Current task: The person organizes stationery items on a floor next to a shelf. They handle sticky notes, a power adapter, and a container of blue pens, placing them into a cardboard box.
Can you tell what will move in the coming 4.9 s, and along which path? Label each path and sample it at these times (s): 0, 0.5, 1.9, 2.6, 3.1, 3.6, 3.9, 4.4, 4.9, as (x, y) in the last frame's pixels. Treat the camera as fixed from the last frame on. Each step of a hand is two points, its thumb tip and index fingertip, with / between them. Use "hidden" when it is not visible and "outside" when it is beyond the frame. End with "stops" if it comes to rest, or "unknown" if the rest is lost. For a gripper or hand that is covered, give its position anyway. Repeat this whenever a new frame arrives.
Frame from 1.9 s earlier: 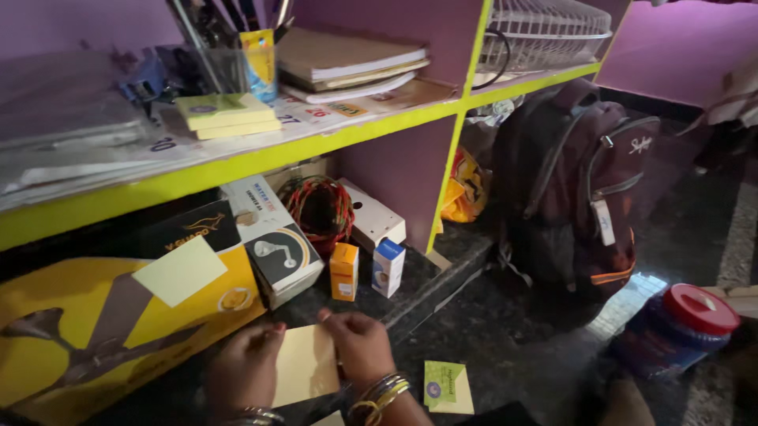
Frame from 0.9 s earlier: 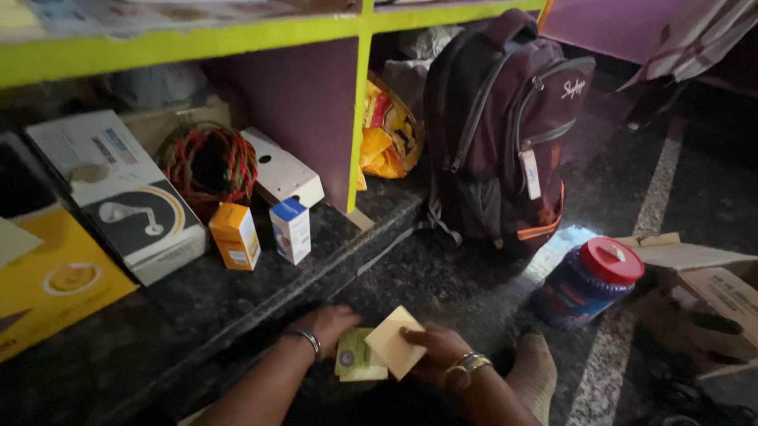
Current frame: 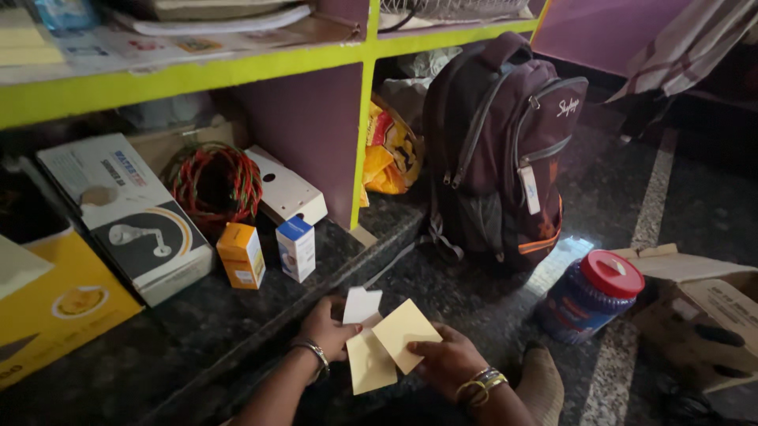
yellow sticky note pad: (406, 335) (420, 308) (397, 312) (392, 312) (391, 313) (394, 334) (396, 348) (391, 348) (399, 355)
green and yellow sticky note cover: (367, 346) (377, 307) (362, 285) (359, 281) (368, 281) (366, 293) (374, 306) (371, 305) (381, 318)
left hand: (358, 328)/(345, 309) (367, 299)/(373, 300) (370, 292)/(383, 299) (367, 291)/(380, 298) (373, 299)/(378, 301) (371, 311)/(375, 309) (377, 320)/(377, 319) (373, 321)/(375, 321) (382, 329)/(383, 304)
right hand: (414, 342)/(412, 325) (425, 318)/(426, 309) (406, 325)/(407, 311) (399, 328)/(403, 313) (407, 329)/(398, 316) (429, 312)/(421, 300) (406, 333)/(402, 311) (407, 344)/(401, 320) (414, 317)/(410, 325)

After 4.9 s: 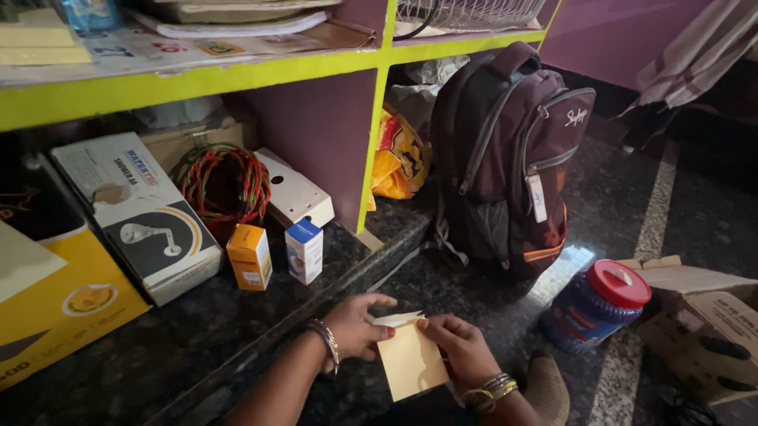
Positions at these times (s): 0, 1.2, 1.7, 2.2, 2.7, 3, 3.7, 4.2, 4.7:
yellow sticky note pad: (411, 359) (413, 338) (410, 332) (395, 335) (392, 340) (386, 332) (392, 323) (392, 320) (407, 308)
green and yellow sticky note cover: (399, 319) (418, 304) (418, 313) (403, 313) (393, 326) (393, 315) (404, 312) (404, 311) (408, 318)
left hand: (395, 332)/(395, 307) (389, 308)/(400, 320) (390, 305)/(406, 312) (381, 300)/(410, 311) (378, 305)/(400, 317) (375, 300)/(404, 316) (383, 297)/(411, 309) (378, 293)/(401, 294) (383, 294)/(395, 288)
right hand: (426, 320)/(422, 329) (437, 317)/(423, 316) (429, 326)/(417, 321) (413, 329)/(427, 323) (386, 369)/(387, 352) (396, 359)/(399, 328) (397, 359)/(398, 316) (402, 354)/(401, 314) (417, 332)/(419, 321)

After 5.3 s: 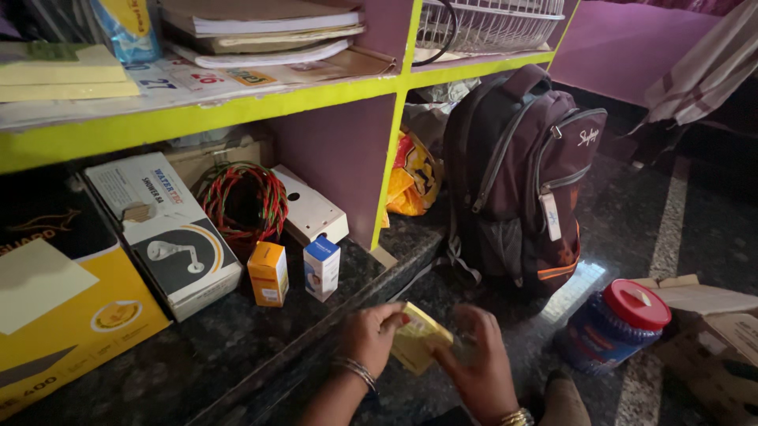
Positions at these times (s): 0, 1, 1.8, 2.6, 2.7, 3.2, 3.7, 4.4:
yellow sticky note pad: (422, 335) (410, 335) (430, 377) (428, 343) (425, 344) (430, 356) (415, 329) (427, 334)
green and yellow sticky note cover: (418, 342) (410, 335) (430, 379) (428, 343) (425, 344) (429, 359) (415, 329) (426, 336)
left hand: (400, 316)/(401, 307) (399, 321)/(392, 302) (424, 340)/(415, 325) (413, 321)/(408, 320) (411, 320)/(407, 316) (420, 326)/(423, 320) (402, 308)/(404, 301) (409, 349)/(404, 346)
right hand: (436, 350)/(456, 316) (431, 349)/(426, 335) (433, 338)/(432, 333) (455, 318)/(452, 318) (448, 323)/(447, 314) (436, 329)/(439, 322) (439, 331)/(443, 327) (441, 334)/(447, 324)

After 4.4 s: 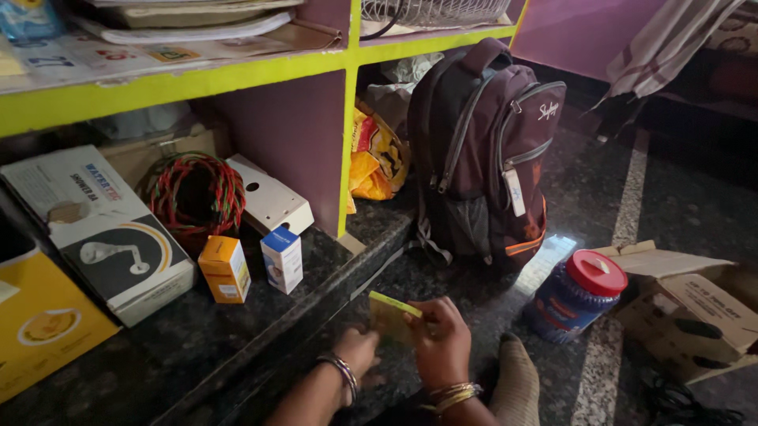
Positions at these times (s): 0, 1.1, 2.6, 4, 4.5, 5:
yellow sticky note pad: (393, 317) (402, 328) (384, 335) outside outside outside
green and yellow sticky note cover: (393, 319) (401, 334) (380, 340) outside outside outside
left hand: (381, 334)/(377, 330) (384, 325)/(394, 314) (378, 313)/(367, 313) outside outside outside
right hand: (407, 316)/(413, 306) (429, 328)/(421, 325) (387, 352)/(392, 310) (38, 5)/outside (98, 56)/(122, 79) (53, 53)/(94, 64)

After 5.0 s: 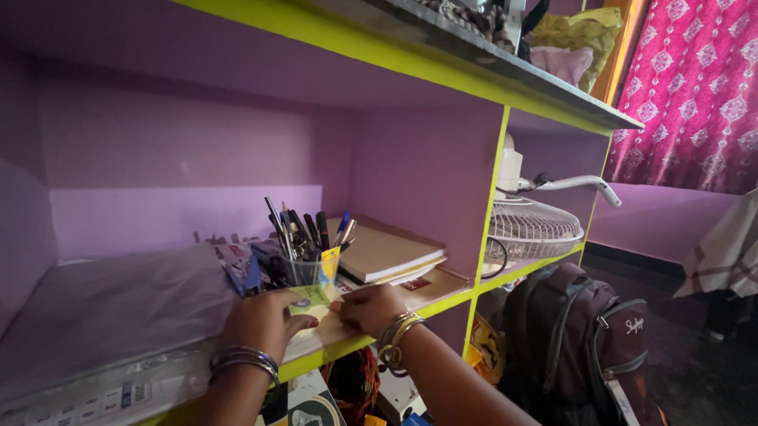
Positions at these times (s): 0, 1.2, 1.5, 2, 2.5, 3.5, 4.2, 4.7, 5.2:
yellow sticky note pad: (313, 299) (333, 327) stops
green and yellow sticky note cover: (308, 296) (320, 318) stops
left hand: (315, 323)/(300, 303) outside outside outside outside outside outside outside outside
right hand: (333, 306)/(339, 304) outside outside outside outside outside outside outside outside

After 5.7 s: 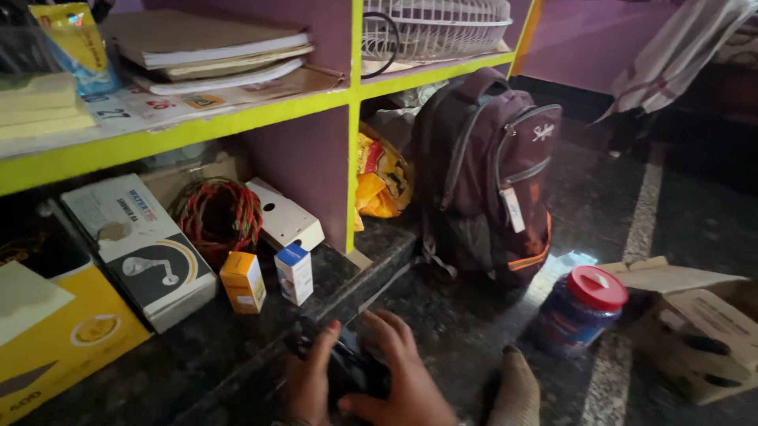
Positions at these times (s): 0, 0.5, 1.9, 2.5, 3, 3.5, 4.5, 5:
black power adapter with cables: (349, 367) (292, 344) (344, 342) (364, 357) (378, 357) (385, 353) (360, 354) (363, 342)
left hand: (331, 324)/(337, 326) (239, 307)/(260, 318) (361, 364)/(346, 322) (353, 324)/(344, 329) (315, 361)/(307, 324) (286, 338)/(278, 306) (367, 384)/(343, 314) (370, 369)/(345, 305)
right hand: (346, 403)/(364, 313) (431, 422)/(427, 402) (396, 321)/(411, 327) (363, 379)/(362, 357) (407, 401)/(396, 362) (421, 370)/(404, 319) (386, 355)/(376, 323) (417, 337)/(414, 307)

